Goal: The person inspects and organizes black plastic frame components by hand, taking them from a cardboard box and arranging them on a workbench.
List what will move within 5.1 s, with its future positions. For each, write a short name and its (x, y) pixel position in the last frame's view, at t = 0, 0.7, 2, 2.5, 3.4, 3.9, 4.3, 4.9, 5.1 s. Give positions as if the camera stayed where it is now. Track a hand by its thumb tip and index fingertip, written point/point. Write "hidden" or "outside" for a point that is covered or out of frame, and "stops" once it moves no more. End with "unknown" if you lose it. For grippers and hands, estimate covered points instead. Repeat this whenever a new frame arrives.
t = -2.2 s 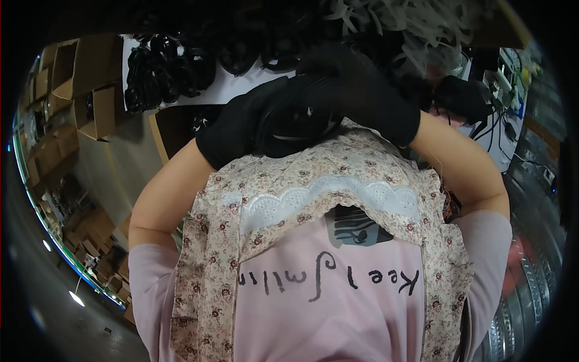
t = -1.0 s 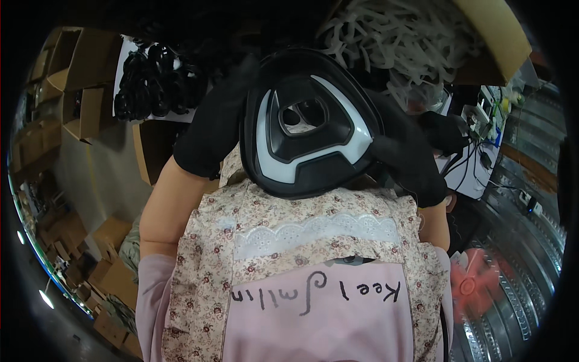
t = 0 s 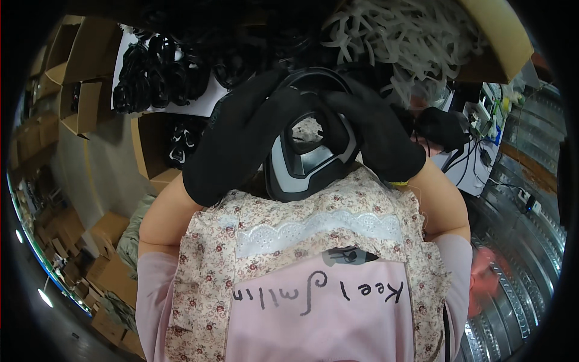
black plastic frame with white trim: (310, 136) (188, 153) hidden hidden hidden hidden hidden hidden hidden
black plastic frame: hidden hidden (209, 104) (274, 84) (289, 68) (292, 65) (305, 55) (308, 98) (299, 97)
white U-shaped plastic insert: hidden hidden hidden hidden (389, 27) (403, 10) (311, 42) (313, 93) (317, 90)
left hand: (283, 121)/(297, 90) (194, 163)/(191, 149) (214, 108)/(225, 96) (280, 98)/(282, 76) (257, 62)/(271, 55) (265, 61)/(277, 53) (292, 65)/(288, 51) (294, 88)/(289, 47) (288, 83)/(302, 64)
right hand: (332, 117)/(314, 89) (365, 92)/(361, 83) (382, 86)/(385, 73) (355, 60)/(356, 51) (407, 52)/(400, 50) (394, 46)/(390, 45) (328, 97)/(328, 82) (340, 86)/(333, 68) (342, 80)/(330, 67)

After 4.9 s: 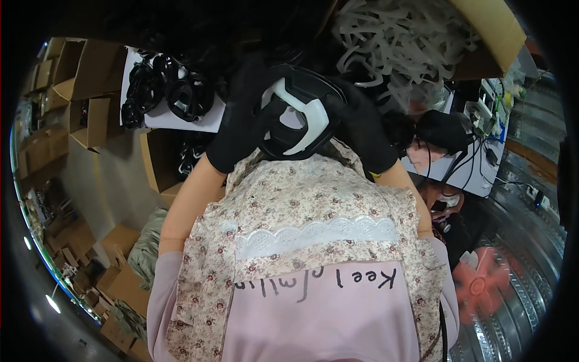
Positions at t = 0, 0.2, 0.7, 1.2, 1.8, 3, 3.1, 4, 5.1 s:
black plastic frame: (299, 112) (290, 112) (294, 111) (291, 118) (286, 124) (303, 83) (299, 89) (307, 116) (289, 123)
white U-shaped plastic insert: (303, 107) (306, 104) (300, 102) (307, 102) (296, 108) (314, 103) (303, 114) (302, 136) (308, 142)
left hand: (283, 104)/(276, 65) (278, 99)/(289, 81) (271, 97)/(281, 81) (278, 94)/(299, 83) (286, 96)/(282, 79) (267, 89)/(267, 73) (272, 96)/(270, 79) (289, 107)/(290, 98) (272, 93)/(271, 60)
right hand: (329, 98)/(322, 80) (329, 92)/(318, 80) (329, 91)/(317, 81) (319, 96)/(312, 87) (314, 108)/(311, 93) (321, 93)/(320, 71) (320, 103)/(327, 76) (304, 97)/(299, 80) (314, 111)/(304, 100)

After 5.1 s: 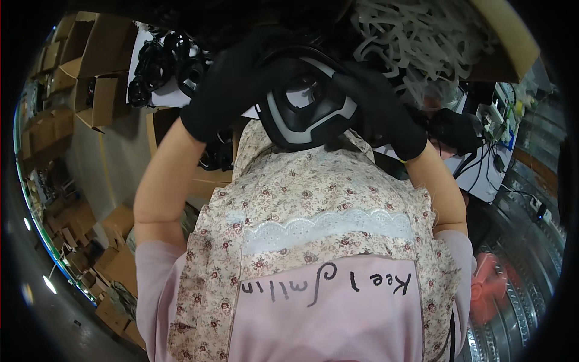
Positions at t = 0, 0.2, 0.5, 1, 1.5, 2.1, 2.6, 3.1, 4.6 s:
black plastic frame: (306, 100) (303, 104) (299, 116) (266, 130) (239, 162) (200, 165) (194, 129) (197, 129) hidden
white U-shaped plastic insert: (324, 121) (323, 125) (317, 134) (277, 157) (248, 180) (196, 160) hidden hidden hidden
black plastic frame: hidden hidden hidden hidden (184, 81) (184, 81) (184, 81) (184, 81) (278, 73)
left hand: (290, 68)/(291, 35) (297, 71)/(304, 57) (291, 81)/(302, 68) (233, 129)/(241, 109) (215, 153)/(222, 137) (204, 169)/(203, 174) (200, 117)/(195, 118) (217, 121)/(211, 120) (256, 46)/(279, 39)
right hand: (333, 90)/(322, 79) (330, 94)/(320, 80) (328, 103)/(312, 88) (303, 138)/(288, 120) (257, 159)/(249, 140) (247, 116)/(233, 108) (261, 119)/(248, 109) (252, 120)/(240, 110) (391, 86)/(396, 67)

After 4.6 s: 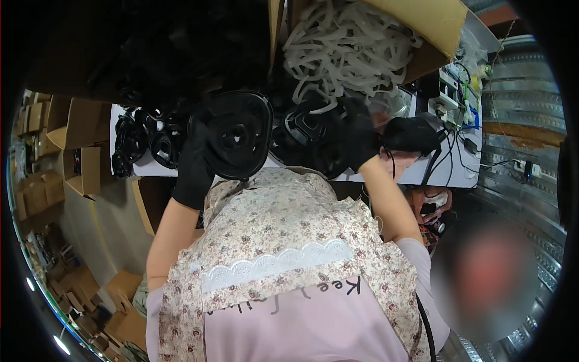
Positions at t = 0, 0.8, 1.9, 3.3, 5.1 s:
black plastic frame: (233, 134) (274, 117) (287, 144) (297, 148) (254, 136)
white U-shaped plastic insert: hidden (348, 92) (288, 122) (307, 128) (271, 117)
left hand: (203, 121)/(222, 109) (241, 104)/(250, 95) (268, 133)/(263, 103) (285, 129)/(285, 104) (249, 107)/(257, 94)
right hand: (330, 123)/(331, 104) (371, 111)/(367, 99) (317, 111)/(311, 100) (326, 130)/(329, 113) (412, 122)/(420, 119)

